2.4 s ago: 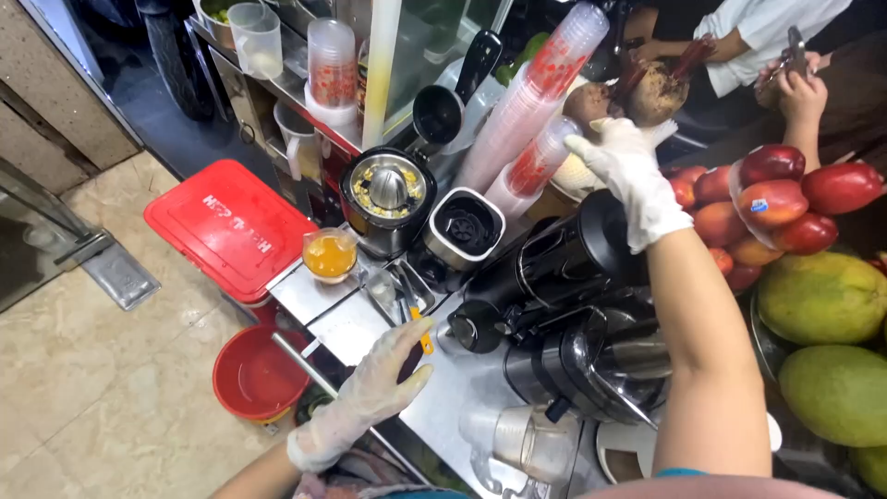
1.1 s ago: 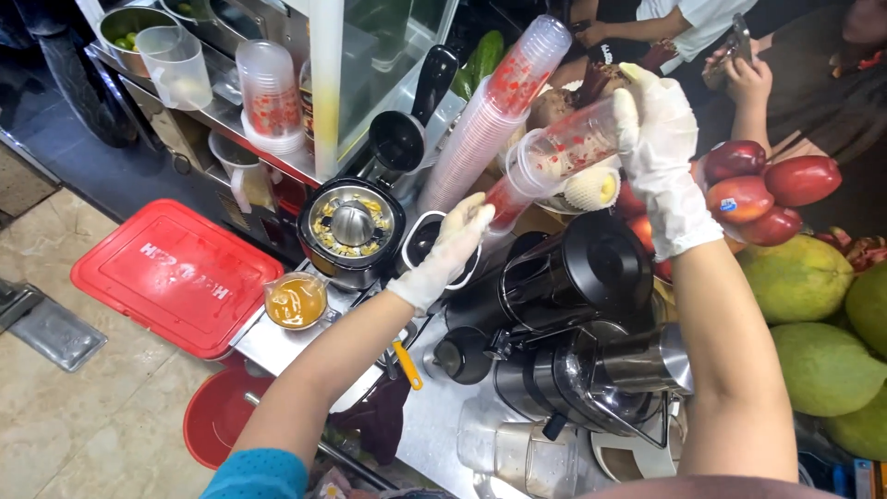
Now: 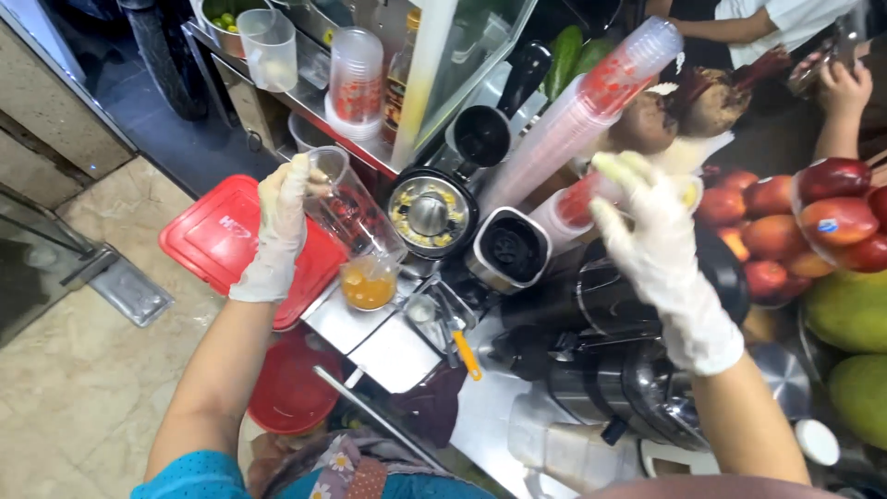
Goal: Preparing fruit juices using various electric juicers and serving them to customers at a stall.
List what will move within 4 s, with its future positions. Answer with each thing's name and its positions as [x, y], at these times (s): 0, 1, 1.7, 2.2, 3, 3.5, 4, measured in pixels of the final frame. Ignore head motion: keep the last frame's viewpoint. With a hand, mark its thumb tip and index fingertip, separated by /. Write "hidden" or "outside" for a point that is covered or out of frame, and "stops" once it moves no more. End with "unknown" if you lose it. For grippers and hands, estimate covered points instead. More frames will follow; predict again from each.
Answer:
clear plastic cup with red print: [352, 208] [161, 174] [161, 174] [161, 174] [161, 174] [123, 176] [8, 179]
clear measuring jug: [367, 284] [362, 263] [361, 265] [363, 265] [354, 263] [348, 252] [348, 252]
black and steel citrus juicer: [430, 219] [412, 191] [385, 193] [382, 191] [385, 179] [338, 158] [338, 158]
juicer press lever with black dome: [499, 114] [499, 114] [499, 114] [499, 114] [499, 114] [510, 61] [432, 191]
left hand: [299, 163]/[315, 171] [386, 202]/[384, 165] [367, 217]/[369, 168] [367, 217]/[369, 168] [380, 200]/[380, 161] [319, 232]/[311, 227] [264, 239]/[262, 228]
right hand: [593, 207]/[601, 159] [359, 295]/[375, 293] [350, 293]/[356, 302] [350, 293]/[357, 300] [352, 289]/[374, 284] [464, 74]/[509, 45] [375, 213]/[418, 190]

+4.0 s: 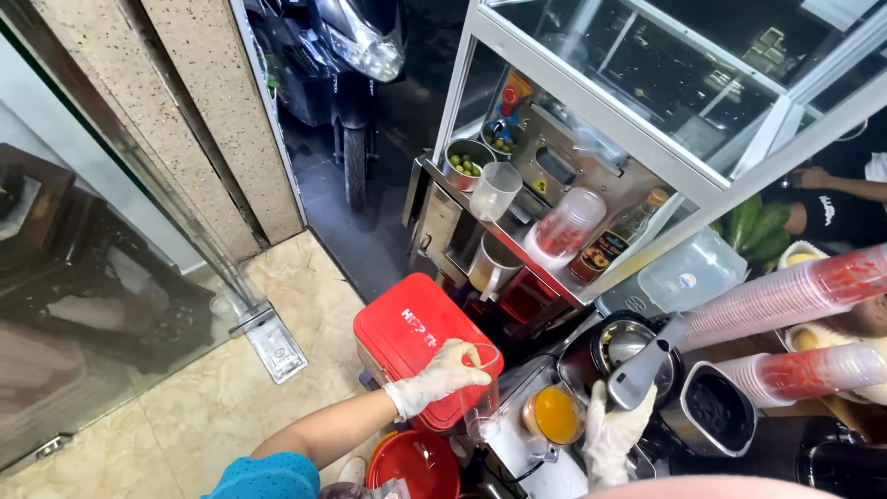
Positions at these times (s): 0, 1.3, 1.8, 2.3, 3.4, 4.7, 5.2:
clear plastic cup with red print: [481, 392] [532, 427] [538, 436] [523, 417] [488, 398] [320, 285] [304, 299]
clear measuring jug: [553, 414] [538, 464] [560, 469] [547, 441] [523, 415] [471, 358] [471, 358]
juicer press lever with black dome: [643, 367] [611, 351] stops
left hand: [485, 383]/[475, 367] [501, 449]/[527, 394] [519, 464]/[542, 402] [525, 459]/[532, 390] [460, 441]/[460, 371] [333, 376]/[323, 318] [321, 379]/[307, 323]
right hand: [599, 384]/[643, 371] outside outside/[601, 489] [556, 462]/[573, 444] [526, 455]/[529, 454] [443, 332]/[444, 329] [396, 350]/[400, 347]

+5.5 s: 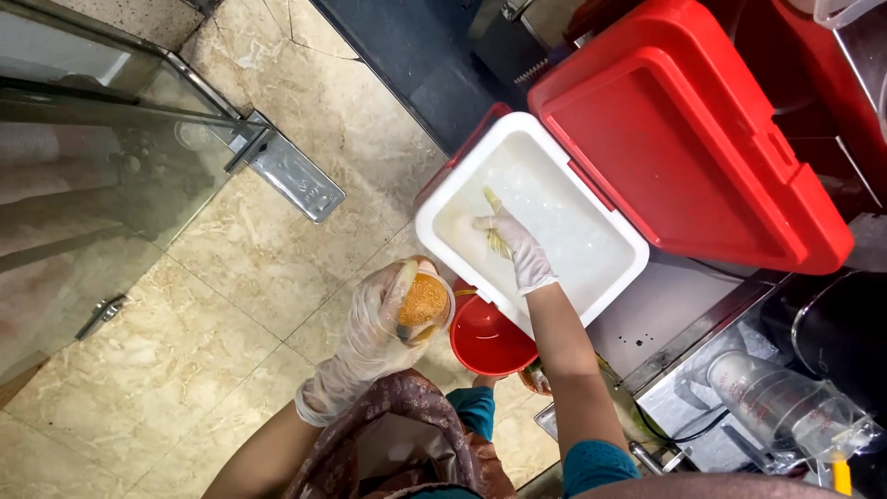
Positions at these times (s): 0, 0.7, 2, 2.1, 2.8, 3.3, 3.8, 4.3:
clear plastic cup with red print: [421, 304] [417, 312] [430, 326] [434, 328] [498, 257] [522, 262] [447, 284] [391, 311]
translucent ice scoop: hidden hidden hidden hidden [567, 264] [571, 278] [510, 199] [492, 207]
left hand: [431, 326]/[406, 267] [427, 332]/[400, 277] [448, 340]/[420, 293] [451, 341]/[421, 298] [505, 279]/[498, 212] [529, 281]/[524, 212] [468, 299]/[423, 245] [415, 319]/[354, 273]
right hand: [477, 220]/[487, 187] [488, 268]/[484, 255] [484, 195]/[486, 202] [500, 196]/[493, 194] [634, 263]/[613, 251] [610, 298]/[607, 288] [542, 194]/[536, 192] [496, 191]/[494, 194]

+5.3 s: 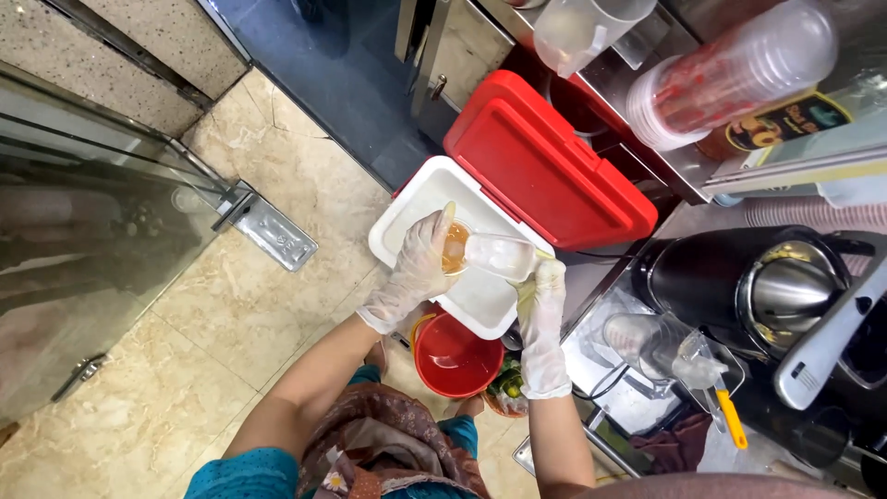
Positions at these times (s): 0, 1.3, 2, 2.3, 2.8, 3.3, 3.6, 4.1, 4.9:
clear plastic cup with red print: [450, 249] [552, 377] [763, 450] [751, 442] [756, 458] [746, 460] stops
left hand: [463, 265]/[447, 205] [537, 390]/[588, 341] [742, 461]/[803, 429] [732, 453]/[790, 418] [724, 483]/[799, 441] outside outside outside/[787, 494] [693, 483]/[708, 415]
right hand: [547, 266]/[534, 254] [546, 367]/[573, 341] outside outside outside outside outside outside [770, 363]/[740, 355]

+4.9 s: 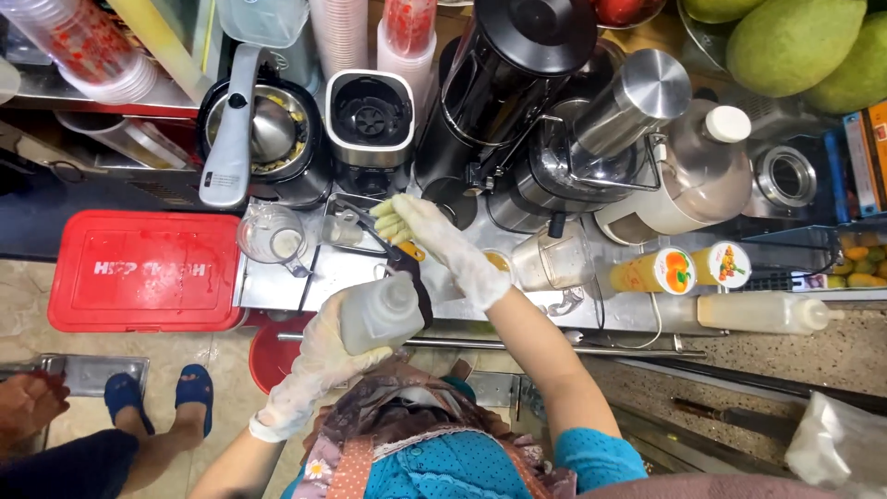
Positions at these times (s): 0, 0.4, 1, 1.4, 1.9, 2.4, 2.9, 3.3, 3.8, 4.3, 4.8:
translucent syrup squeeze bottle: [381, 312] [327, 318] [368, 305] [470, 274] [538, 267] [505, 274] [450, 259] [462, 253] [471, 249] [471, 262] [489, 279]
steel jigger: [346, 222] [346, 222] [346, 222] [514, 257] [539, 284] [533, 270] [521, 278] [521, 280] [522, 282] [525, 280] [528, 276]
yellow-handled knife: [402, 244] [366, 225] [392, 204] hidden hidden hidden hidden hidden hidden hidden hidden
left hand: [388, 353]/[355, 289] [348, 355]/[303, 299] [378, 344]/[332, 288] [438, 298]/[420, 241] [466, 276]/[475, 216] [454, 280]/[460, 227] [429, 255]/[464, 219] [437, 249]/[474, 219] [444, 249]/[473, 228] [447, 257]/[468, 230] [445, 293]/[442, 240]
right hand: [393, 200]/[380, 213] [357, 202]/[355, 210] [393, 206]/[389, 201] [506, 264]/[519, 235] [540, 284]/[559, 264] [507, 293]/[512, 269] [502, 285]/[515, 269] [503, 284]/[518, 270] [503, 284]/[515, 272] [503, 285]/[516, 271] [541, 277]/[538, 255]

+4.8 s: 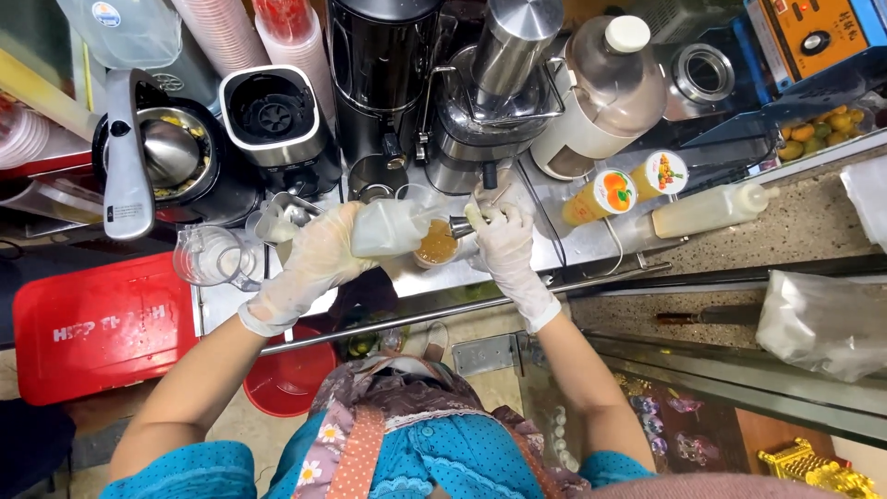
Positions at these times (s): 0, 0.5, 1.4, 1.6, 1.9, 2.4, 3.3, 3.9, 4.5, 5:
translucent syrup squeeze bottle: [389, 227] [383, 232] [347, 208] [354, 215] [399, 219] [357, 253] [278, 290] [461, 267] [827, 102] [727, 146]
steel jigger: [463, 226] [456, 229] [459, 234] [461, 232] [459, 232] [462, 244] [320, 231] stops
left hand: [383, 264]/[366, 213] [357, 261]/[353, 222] [368, 222]/[383, 197] [376, 233]/[380, 199] [402, 249]/[376, 201] [374, 286]/[334, 242] [298, 321]/[246, 282] [468, 312]/[436, 242] [470, 269]/[431, 203] [456, 256]/[418, 200]
right hand: [481, 225]/[471, 204] [454, 246]/[459, 220] [447, 247]/[453, 227] [449, 247]/[455, 228] [477, 232]/[465, 211] [469, 256]/[461, 224] [308, 227]/[316, 200] [459, 323]/[495, 201] [798, 93]/outside [708, 146]/[791, 121]

